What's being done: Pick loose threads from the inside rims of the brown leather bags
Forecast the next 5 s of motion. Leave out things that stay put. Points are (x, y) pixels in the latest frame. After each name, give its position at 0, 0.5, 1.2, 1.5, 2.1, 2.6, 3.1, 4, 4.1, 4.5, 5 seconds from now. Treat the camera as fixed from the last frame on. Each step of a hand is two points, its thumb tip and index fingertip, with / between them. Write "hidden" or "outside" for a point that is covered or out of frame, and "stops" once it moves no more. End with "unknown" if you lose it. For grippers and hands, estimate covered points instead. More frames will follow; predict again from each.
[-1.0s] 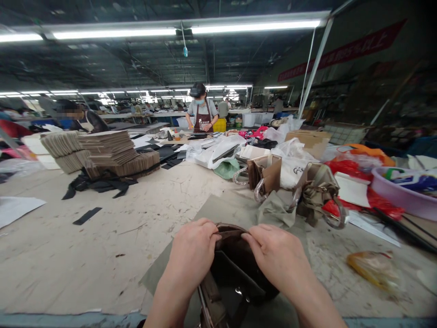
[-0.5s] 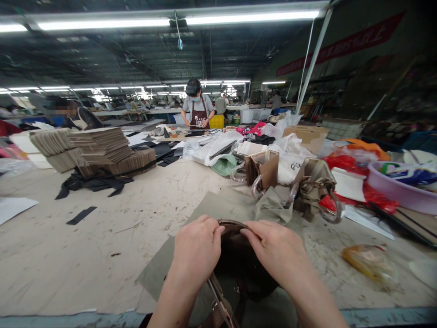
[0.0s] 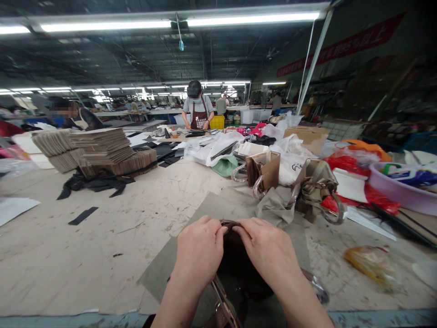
brown leather handbag: (239, 278) (238, 281) (240, 280) (242, 280) (247, 291) (249, 290) (249, 292) (250, 292) (251, 292) (251, 292) (252, 289)
left hand: (221, 226)/(218, 238) (211, 242)/(215, 225) (212, 238)/(221, 236) (214, 239)/(219, 229) (218, 242)/(225, 240) (220, 238)/(226, 237) (221, 239)/(225, 236) (221, 239)/(225, 237) (222, 238)/(225, 237) (223, 236)/(230, 236) (226, 234)/(229, 241)
right hand: (240, 229)/(238, 230) (247, 229)/(250, 239) (243, 225)/(241, 228) (243, 225)/(246, 235) (246, 231)/(242, 233) (242, 231)/(235, 226) (241, 232)/(238, 240) (242, 234)/(232, 235) (242, 233)/(233, 235) (239, 232)/(235, 238) (238, 229)/(236, 234)

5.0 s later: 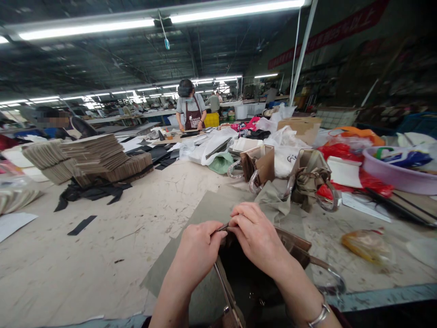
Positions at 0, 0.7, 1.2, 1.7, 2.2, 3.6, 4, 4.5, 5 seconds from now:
brown leather handbag: (249, 282) (254, 279) (257, 276) (257, 278) (256, 279) (262, 285) (260, 290) (258, 290) (258, 297)
left hand: (222, 231)/(226, 238) (228, 231)/(233, 234) (227, 226)/(231, 232) (225, 226)/(223, 240) (226, 227)/(225, 240) (231, 221)/(235, 225) (234, 224)/(230, 235) (228, 229)/(220, 243) (222, 236)/(231, 232)
right hand: (233, 226)/(231, 230) (238, 225)/(235, 227) (244, 223)/(235, 217) (241, 225)/(233, 220) (240, 225)/(233, 223) (253, 225)/(248, 227) (252, 221)/(247, 225) (242, 221)/(240, 224) (240, 224)/(238, 224)

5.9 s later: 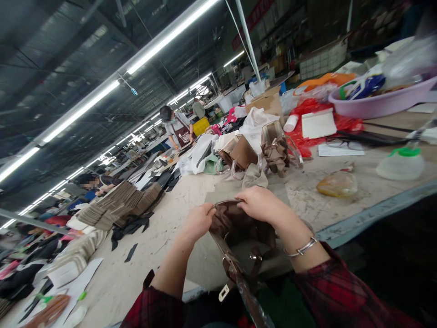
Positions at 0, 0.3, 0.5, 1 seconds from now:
brown leather handbag: (244, 246) (242, 244) (241, 244) (233, 253)
left hand: (214, 210)/(214, 218) (219, 205)/(217, 213) (218, 206)/(215, 215) (199, 225)/(198, 237)
right hand: (240, 204)/(238, 203) (238, 206)/(240, 207) (240, 207)/(245, 208) (234, 219)/(241, 220)

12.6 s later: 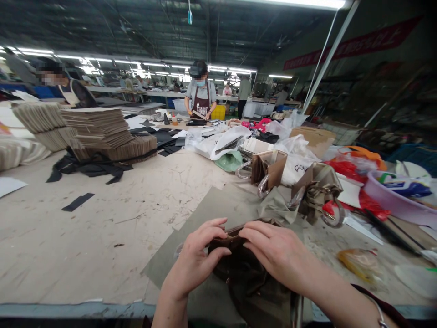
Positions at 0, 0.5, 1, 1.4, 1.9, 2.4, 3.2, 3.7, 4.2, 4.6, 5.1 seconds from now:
brown leather handbag: (251, 282) (264, 285) (269, 291) (269, 293) (271, 296) (271, 295) (269, 295) (271, 296) (271, 296) (268, 290) (265, 287)
left hand: (226, 249)/(228, 242) (235, 258)/(240, 239) (237, 260)/(236, 256) (231, 257)/(236, 256) (234, 261)/(243, 246) (234, 256)/(242, 250) (237, 257)/(246, 246) (235, 256)/(245, 247) (236, 257)/(245, 255) (236, 248)/(240, 242) (235, 242)/(238, 235)
right hand: (250, 244)/(241, 242) (257, 252)/(250, 256) (260, 259)/(245, 258) (262, 259)/(245, 261) (260, 258)/(242, 249) (255, 258)/(243, 251) (250, 256)/(243, 254) (251, 259)/(246, 257) (252, 258)/(248, 260) (251, 240)/(252, 248) (251, 235)/(253, 244)

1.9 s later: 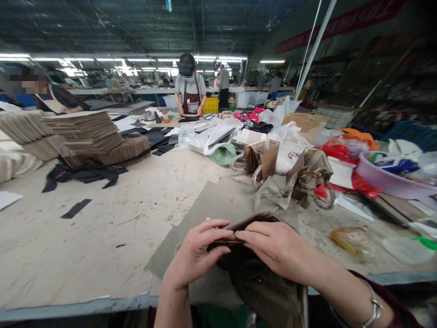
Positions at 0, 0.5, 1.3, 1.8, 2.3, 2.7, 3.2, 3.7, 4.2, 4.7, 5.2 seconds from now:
brown leather handbag: (261, 276) (261, 276) (260, 276) (261, 276) (262, 277) (259, 272) (256, 269) (258, 265) (261, 263) (264, 264) (264, 258)
left hand: (227, 249)/(234, 235) (227, 245)/(234, 238) (230, 245)/(237, 234) (228, 244)/(237, 235) (229, 245)/(237, 242) (228, 237)/(232, 231) (227, 232)/(231, 225) (227, 226)/(231, 222) (229, 224)/(230, 223) (236, 226)/(235, 229) (237, 226)/(236, 234)
right hand: (251, 244)/(234, 238) (247, 244)/(236, 239) (242, 243)/(236, 242) (243, 246)/(239, 245) (243, 244)/(241, 247) (243, 228)/(244, 235) (243, 224)/(245, 231) (245, 217)/(251, 225) (254, 212)/(258, 218) (256, 210)/(260, 215) (264, 211)/(267, 218)

